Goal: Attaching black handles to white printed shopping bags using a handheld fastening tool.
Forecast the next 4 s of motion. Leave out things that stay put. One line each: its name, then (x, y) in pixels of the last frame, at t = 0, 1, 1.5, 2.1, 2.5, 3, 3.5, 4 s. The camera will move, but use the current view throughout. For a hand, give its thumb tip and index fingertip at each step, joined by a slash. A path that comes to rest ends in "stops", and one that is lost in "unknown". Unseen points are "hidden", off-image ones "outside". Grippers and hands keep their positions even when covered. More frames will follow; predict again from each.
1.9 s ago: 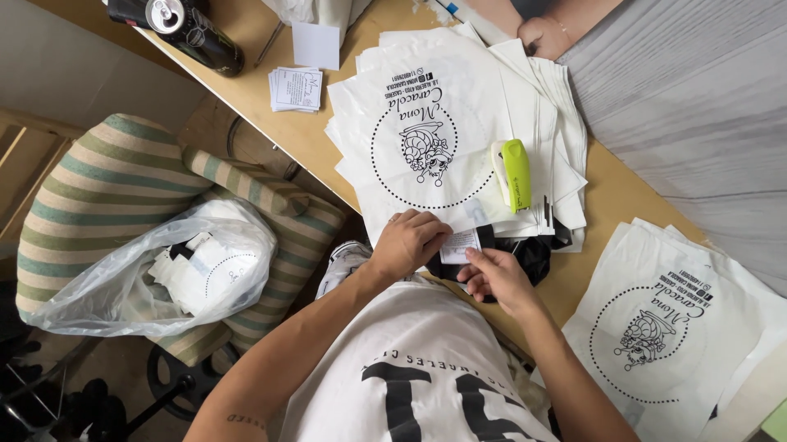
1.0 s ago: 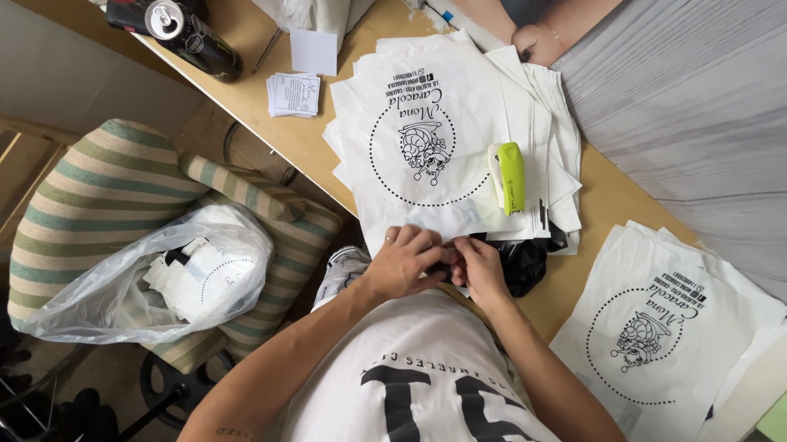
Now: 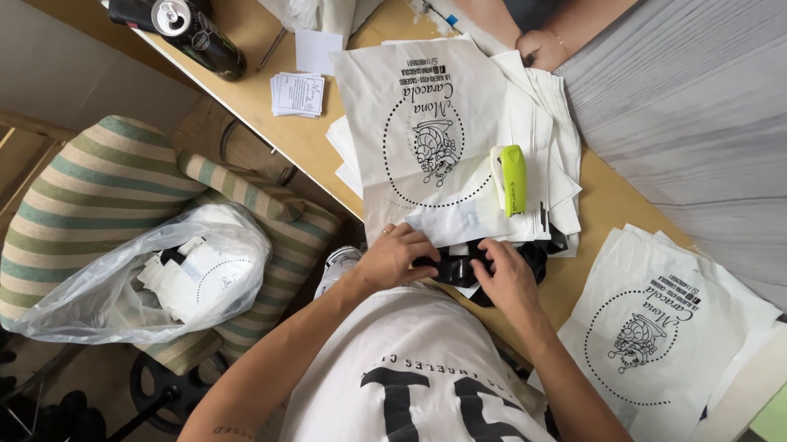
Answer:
lime green stapler: (510, 180) (510, 180) (510, 180) (496, 171) (538, 211) (448, 241) (450, 227) (450, 223)
white printed bag with black handles: (430, 150) (422, 157) (412, 152) (410, 150) (427, 128) (422, 127) (421, 122) (426, 117)
left hand: (438, 273)/(434, 258) (430, 213)/(437, 221) (399, 165)/(410, 174) (417, 180)/(422, 193) (415, 169)/(425, 180) (421, 153)/(434, 159) (422, 174)/(410, 157) (430, 219)/(432, 215)
right hand: (475, 263)/(480, 247) (469, 260)/(472, 269) (478, 291)/(479, 293) (486, 188)/(515, 181) (523, 234)/(541, 217) (441, 247)/(457, 251) (453, 221)/(452, 235) (452, 216)/(454, 229)

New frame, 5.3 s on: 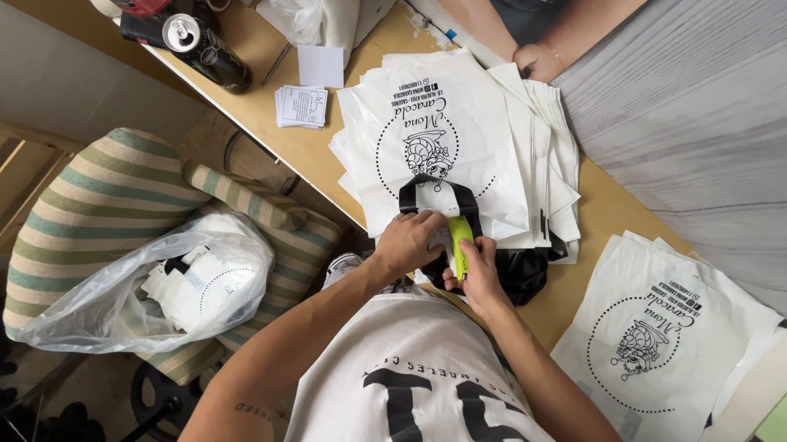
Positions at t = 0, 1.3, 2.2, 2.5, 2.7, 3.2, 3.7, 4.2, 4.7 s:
lime green stapler: (460, 247) (458, 253) (454, 257) (453, 260) (468, 294) (524, 191) (515, 181) stops
white printed bag with black handles: (427, 155) (427, 156) (430, 157) (426, 162) (424, 160) (400, 177) (371, 243) (522, 313) (634, 336)
left hand: (441, 250)/(442, 226) (440, 259)/(460, 224) (439, 257)/(450, 234) (443, 246)/(444, 233) (386, 205)/(359, 208) (333, 241)/(349, 225) (295, 298)/(353, 268) (426, 315)/(455, 292) (558, 360)/(551, 353)
right hand: (462, 239)/(471, 242) (458, 242)/(467, 246) (454, 244)/(465, 250) (451, 248)/(458, 257) (471, 291)/(465, 279) (510, 199)/(526, 199) (428, 271)/(434, 257) (575, 362)/(564, 349) (694, 403)/(733, 403)

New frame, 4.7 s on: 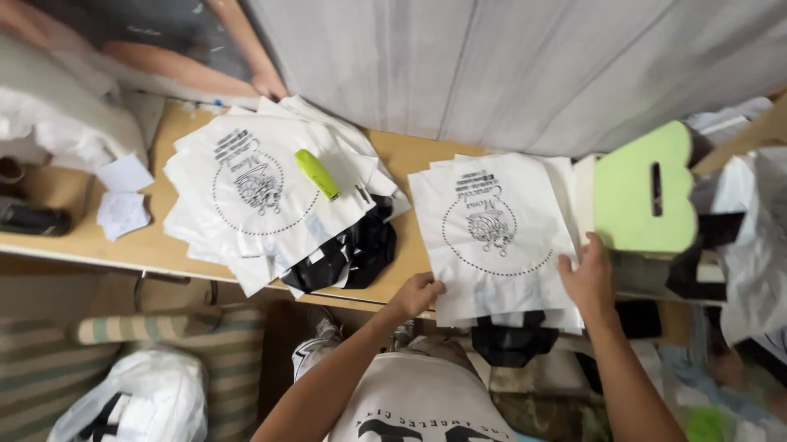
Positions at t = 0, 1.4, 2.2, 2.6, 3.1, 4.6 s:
small white printed card: (124, 174) (132, 166) (334, 253) (345, 262) (345, 257) (326, 245)
left hand: (444, 286)/(444, 286) (112, 168)/(115, 174) (289, 272)/(282, 249) (261, 284)/(250, 278) (311, 261)/(304, 251) (302, 238)/(302, 235)
right hand: (560, 255)/(582, 236) (339, 254)/(347, 253) (328, 257)/(338, 257) (340, 255)/(348, 258) (346, 258)/(352, 255) (322, 236)/(327, 244)

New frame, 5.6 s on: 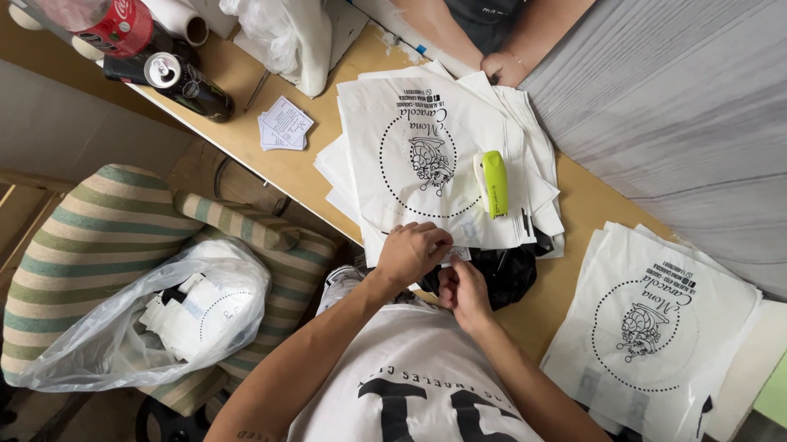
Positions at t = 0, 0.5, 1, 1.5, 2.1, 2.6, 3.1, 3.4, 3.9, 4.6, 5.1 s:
lime green stapler: (493, 183) (493, 183) (493, 183) (492, 182) (470, 281) (456, 268) (460, 262) (457, 258) (454, 259) (458, 277) (507, 192)
white printed bag with black handles: (430, 163) (427, 163) (427, 162) (425, 160) (424, 162) (425, 167) (426, 167) (426, 165) (427, 163) (430, 161) (402, 175)
left hand: (447, 248)/(446, 244) (436, 248)/(439, 243) (432, 255)/(438, 242) (429, 245)/(429, 240) (429, 248)/(430, 243) (435, 256)/(435, 250) (439, 249)/(445, 238) (433, 244)/(445, 228) (437, 252)/(449, 235) (385, 210)/(365, 218) (350, 245)/(354, 234)
right hand: (454, 252)/(445, 274) (444, 247)/(442, 256) (445, 244)/(439, 251) (480, 196)/(512, 177) (471, 269)/(475, 262) (456, 263)/(468, 265) (459, 255)/(468, 259) (456, 253)/(467, 256) (451, 249)/(464, 259) (462, 263)/(461, 271) (496, 206)/(515, 201)

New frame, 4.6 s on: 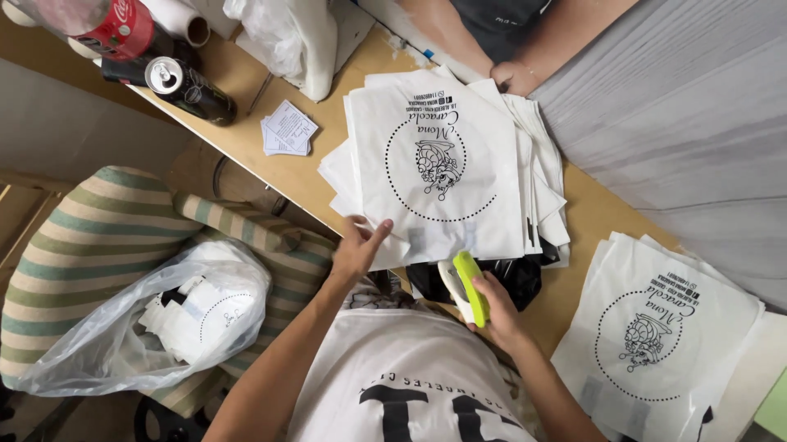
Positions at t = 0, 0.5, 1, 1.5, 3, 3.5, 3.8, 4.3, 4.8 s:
lime green stapler: (465, 287) (516, 202) (511, 188) stops
white printed bag with black handles: (438, 168) (410, 183) (375, 236) (495, 324) (644, 354) (647, 351) (644, 349) (661, 357) (651, 340)
bunch of white printed bags: (652, 345) (652, 345) (652, 345) (652, 345) (652, 345) (652, 345) (652, 345) (652, 345) (630, 361)
left hand: (393, 219)/(370, 225) (357, 254)/(360, 243) (336, 329)/(361, 301) (438, 365)/(456, 350) (572, 393)/(571, 380) (576, 379)/(565, 361) (565, 369)/(550, 336) (582, 440)/(600, 433) outside/(594, 427)
right hand: (469, 274)/(467, 281) (504, 215)/(523, 210) (407, 307)/(409, 286) (553, 359)/(552, 347) (733, 434)/(748, 420) (687, 421)/(712, 410) (619, 389)/(642, 369) outside outside/(601, 424)

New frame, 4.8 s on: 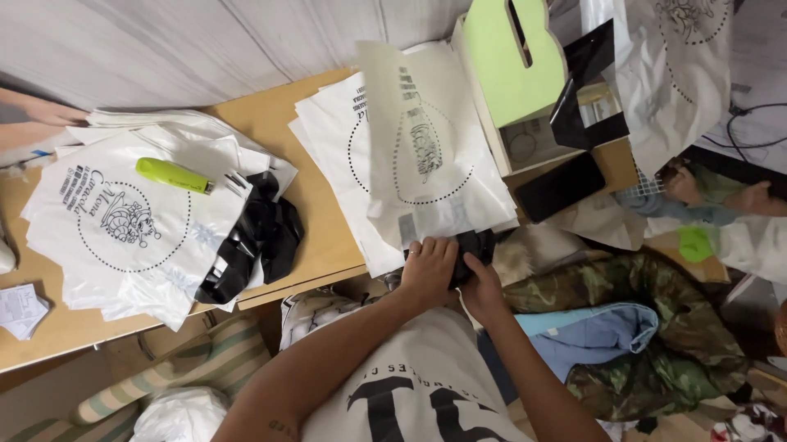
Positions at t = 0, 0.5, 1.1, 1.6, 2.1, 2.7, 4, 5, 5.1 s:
bunch of white printed bags: (424, 178) (427, 168) (427, 172) (419, 160) (420, 177) (373, 108) (397, 153) (435, 156) (406, 186)
left hand: (453, 295)/(452, 248) (454, 241)/(444, 243) (464, 254)/(441, 243) (435, 222)/(433, 209) (451, 287)/(438, 251) (355, 156)/(329, 173) (467, 247)/(443, 244) (435, 272)/(445, 244) (437, 277)/(446, 253)
right hand: (466, 251)/(462, 239) (485, 245)/(470, 244) (469, 246)/(465, 245) (477, 228)/(447, 240) (439, 213)/(429, 225) (451, 254)/(466, 252) (483, 238)/(421, 197) (469, 307)/(482, 282) (541, 364)/(556, 368)

